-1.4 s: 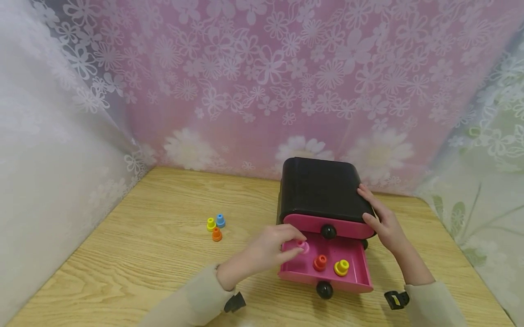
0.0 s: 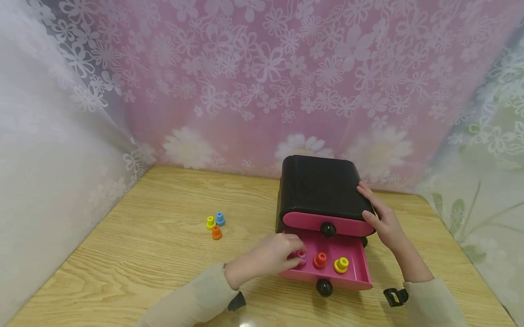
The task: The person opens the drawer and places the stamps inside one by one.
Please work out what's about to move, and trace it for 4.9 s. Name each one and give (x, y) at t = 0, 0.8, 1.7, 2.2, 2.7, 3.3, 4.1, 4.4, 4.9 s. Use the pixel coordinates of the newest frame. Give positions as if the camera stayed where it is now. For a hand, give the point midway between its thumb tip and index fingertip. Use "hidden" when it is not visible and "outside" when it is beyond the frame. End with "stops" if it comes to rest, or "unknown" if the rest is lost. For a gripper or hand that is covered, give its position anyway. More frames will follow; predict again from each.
pink drawer with black knob: (326, 264) (326, 264) (326, 264) (326, 264) (325, 264) (325, 257) (325, 250) (325, 244) (324, 241)
left hand: (309, 258) (307, 258) (335, 288) (334, 300) (332, 300) (332, 285) (330, 260) (329, 253) (328, 249)

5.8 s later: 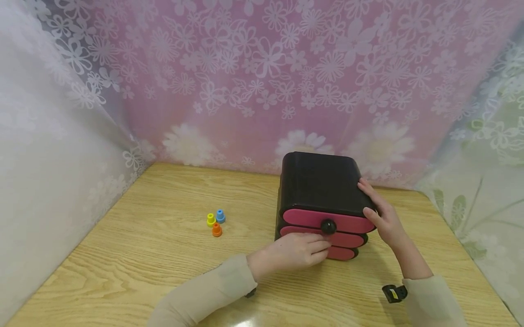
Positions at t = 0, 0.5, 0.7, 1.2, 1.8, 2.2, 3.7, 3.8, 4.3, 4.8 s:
pink drawer with black knob: (336, 253) (336, 253) (336, 253) (331, 253) (330, 253) (329, 258) (320, 269) stops
left hand: (329, 251) (330, 265) (327, 265) (323, 262) (324, 260) (322, 266) (322, 299) (322, 299) (320, 287) (286, 260)

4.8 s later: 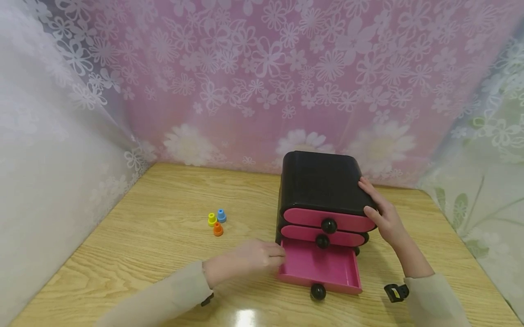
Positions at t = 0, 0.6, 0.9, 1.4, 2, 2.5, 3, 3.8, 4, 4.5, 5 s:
yellow stamp: (212, 219) (212, 219) (212, 219) (212, 219) (212, 218) (212, 218) (211, 211) (234, 223) (245, 226) (275, 237) (302, 253)
left hand: (286, 259) (253, 235) (238, 220) (222, 213) (218, 215) (219, 217) (217, 210) (242, 222) (253, 225) (281, 236) (309, 252)

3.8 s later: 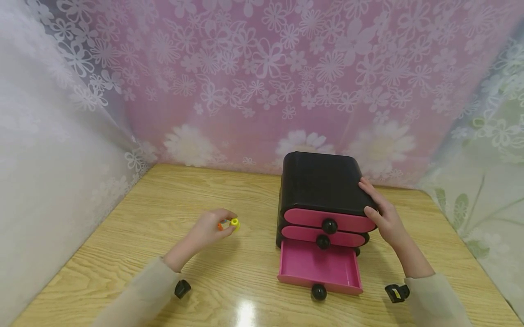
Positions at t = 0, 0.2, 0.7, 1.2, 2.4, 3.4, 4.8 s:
yellow stamp: (234, 223) (245, 227) (276, 238) (303, 254) (338, 270) (334, 274) (333, 274)
left hand: (242, 223) (253, 226) (282, 236) (309, 253) (344, 271) (340, 274) (328, 269)

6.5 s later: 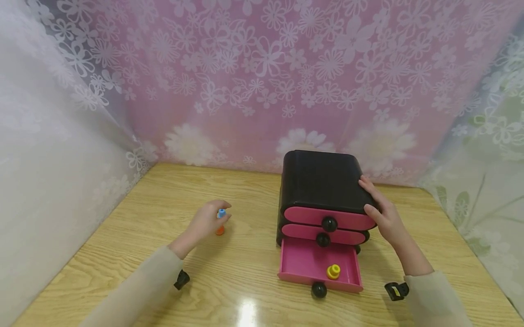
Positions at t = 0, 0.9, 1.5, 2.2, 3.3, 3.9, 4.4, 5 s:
blue stamp: (222, 213) (223, 214) (223, 215) (226, 207) (265, 233) (296, 247) (313, 258) (317, 265)
left hand: (237, 212) (231, 209) (230, 213) (234, 205) (273, 231) (302, 245) (319, 257) (323, 264)

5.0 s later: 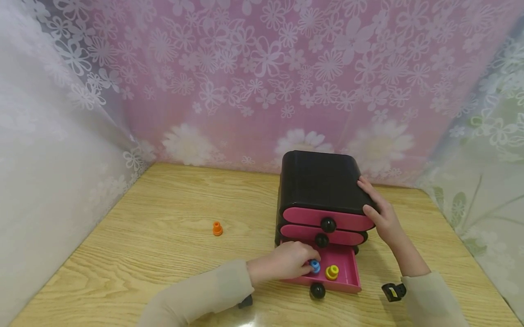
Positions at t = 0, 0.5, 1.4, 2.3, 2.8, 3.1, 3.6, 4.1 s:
left hand: (322, 266) (320, 268) (321, 267) (264, 238) (237, 223) unknown

